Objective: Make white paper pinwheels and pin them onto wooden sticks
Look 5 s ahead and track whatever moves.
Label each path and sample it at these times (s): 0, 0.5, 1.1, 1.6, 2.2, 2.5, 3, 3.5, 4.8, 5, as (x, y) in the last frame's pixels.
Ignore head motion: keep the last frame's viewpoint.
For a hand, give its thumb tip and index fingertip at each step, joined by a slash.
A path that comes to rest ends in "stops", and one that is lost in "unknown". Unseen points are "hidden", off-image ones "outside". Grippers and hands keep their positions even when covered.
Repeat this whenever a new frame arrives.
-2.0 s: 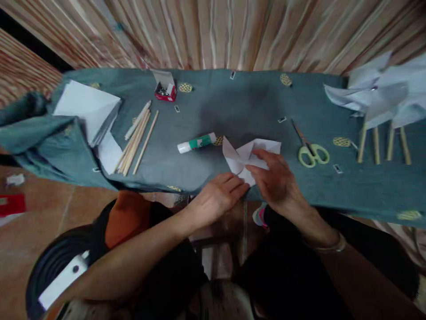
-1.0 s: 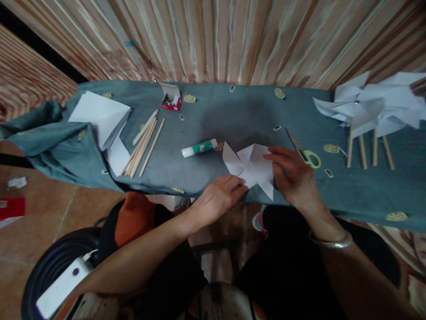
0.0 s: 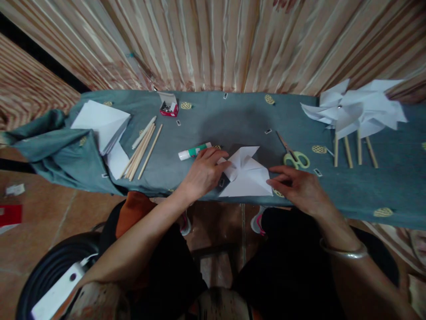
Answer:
left hand: (220, 168)/(231, 166) (241, 197)/(244, 194) (238, 198)/(240, 197) (239, 198)/(239, 197) (239, 197)/(244, 193) (239, 197)/(244, 192) (239, 197)/(242, 194) stops
right hand: (269, 180)/(267, 173) (275, 175)/(270, 171) (264, 192)/(258, 192) (251, 180)/(250, 183) (248, 180)/(250, 182) (248, 179)/(249, 182) (249, 180)/(241, 179) (250, 182)/(238, 177) (252, 183)/(240, 176) (248, 184)/(233, 175)

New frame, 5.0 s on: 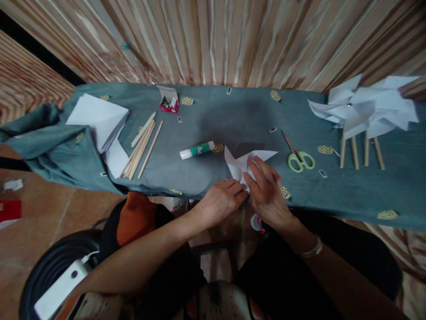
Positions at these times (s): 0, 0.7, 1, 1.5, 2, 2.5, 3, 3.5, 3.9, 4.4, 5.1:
white paper pinwheel: (246, 172) (247, 170) (248, 170) (246, 171) (246, 171) (243, 173) (246, 173) (247, 171) (245, 172) (255, 161) (251, 150)
left hand: (242, 199)/(245, 196) (242, 199)/(245, 196) (243, 199)/(246, 195) (242, 200)/(247, 196) (231, 185)/(235, 182) (223, 182)/(226, 179) (224, 178)/(228, 177) (230, 181)/(228, 168) (230, 174)/(225, 164) (250, 174)/(246, 160) (254, 160)/(247, 151)
right hand: (252, 184)/(236, 175) (255, 183)/(239, 174) (261, 180)/(246, 171) (252, 181)/(239, 173) (260, 179)/(247, 170) (255, 181)/(243, 178) (269, 180)/(259, 169) (264, 173)/(268, 158) (260, 171)/(263, 158) (274, 160)/(277, 143) (273, 152)/(286, 126)

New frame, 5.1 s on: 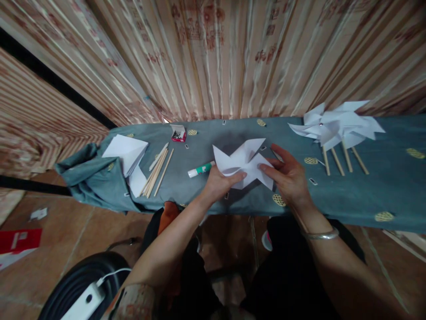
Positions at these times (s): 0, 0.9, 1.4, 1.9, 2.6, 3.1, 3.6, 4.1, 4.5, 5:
white paper pinwheel: (244, 166) (224, 157) (124, 145) (115, 148) (118, 148) (121, 147) (122, 145) (124, 144) (139, 142) (157, 142)
left hand: (247, 173)/(241, 167) (223, 161)/(219, 158) (126, 147)/(117, 144) (118, 151)/(108, 148) (121, 150)/(113, 148) (124, 149)/(116, 146) (126, 148)/(114, 143) (129, 147)/(118, 144) (144, 145)/(133, 140) (158, 143)/(156, 143)
right hand: (259, 166)/(270, 146) (261, 161)/(261, 154) (190, 143)/(186, 145) (177, 139)/(176, 139) (175, 139)/(175, 141) (174, 136)/(175, 139) (176, 134)/(174, 137) (183, 130)/(182, 134) (213, 150)/(211, 152) (213, 152)/(212, 154)

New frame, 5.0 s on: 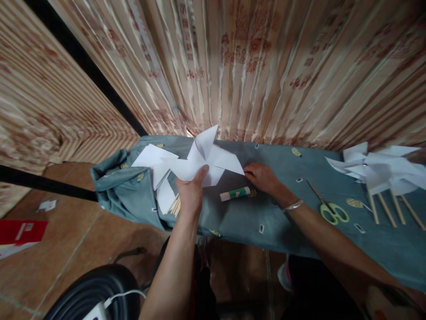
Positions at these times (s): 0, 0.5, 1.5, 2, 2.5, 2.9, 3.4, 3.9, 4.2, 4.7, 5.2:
white paper pinwheel: (204, 163) (241, 168) (272, 170) (273, 171) (277, 174) (295, 186) (299, 192) stops
left hand: (208, 165)/(201, 162) (243, 172)/(237, 168) (274, 174)/(266, 173) (277, 174)/(268, 172) (280, 177)/(272, 175) (296, 190)/(289, 186) (304, 195)/(297, 190) (304, 196)/(296, 190) (307, 197)/(297, 190) (309, 200)/(303, 193) (310, 200)/(301, 191)
right hand: (244, 173)/(242, 175) (280, 196)/(276, 197) (280, 202)/(276, 205) (275, 206)/(271, 211) (290, 214)/(283, 212) (313, 206)/(312, 199) (314, 201)/(318, 191) stops

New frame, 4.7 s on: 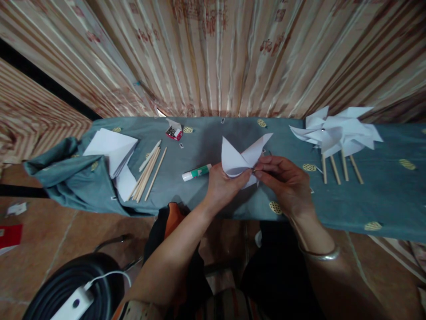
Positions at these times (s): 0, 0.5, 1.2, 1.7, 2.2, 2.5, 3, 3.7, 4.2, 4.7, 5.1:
white paper pinwheel: (246, 165) (245, 165) (251, 176) (247, 174) (248, 173) (247, 174) (247, 173) (246, 173) (249, 171) (249, 174) (247, 176)
metal thumbtack: (253, 171) (252, 170) (253, 179) (248, 177) (250, 175) (249, 175) (248, 175) (247, 175) (249, 173) (249, 177) (247, 179)
left hand: (253, 171)/(250, 165) (252, 171)/(247, 163) (254, 180)/(248, 172) (249, 176)/(242, 172) (250, 174)/(242, 171) (249, 174)/(242, 173) (248, 175)/(242, 173) (248, 175)/(242, 173) (247, 173)/(243, 168) (250, 178)/(244, 171) (248, 180)/(244, 172)
right hand: (254, 173)/(260, 161) (253, 173)/(260, 162) (256, 184)/(255, 176) (249, 178)/(250, 173) (250, 177)/(250, 172) (250, 178)/(250, 172) (249, 177)/(249, 172) (250, 177)/(250, 171) (252, 177)/(251, 169) (251, 176)/(252, 162) (248, 180)/(249, 168)

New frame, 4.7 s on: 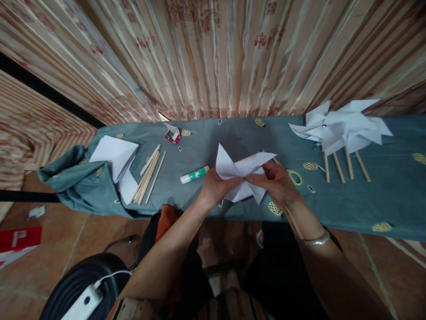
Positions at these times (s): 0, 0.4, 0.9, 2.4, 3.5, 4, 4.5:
white paper pinwheel: (244, 176) (242, 178) (239, 179) (249, 182) (250, 235) (265, 232) (265, 232)
wooden stick: (156, 177) (156, 177) (156, 177) (156, 177) (227, 208) (243, 211) (246, 213)
left hand: (245, 180)/(240, 173) (244, 181)/(240, 174) (241, 182)/(236, 174) (198, 176)/(200, 165) (231, 215)/(233, 210) (242, 217)/(247, 213) (245, 218)/(247, 215)
right hand: (245, 178)/(247, 164) (242, 182)/(244, 169) (240, 184)/(242, 172) (248, 185)/(252, 174) (263, 221)/(255, 222) (279, 222)/(271, 221) (280, 221)/(271, 218)

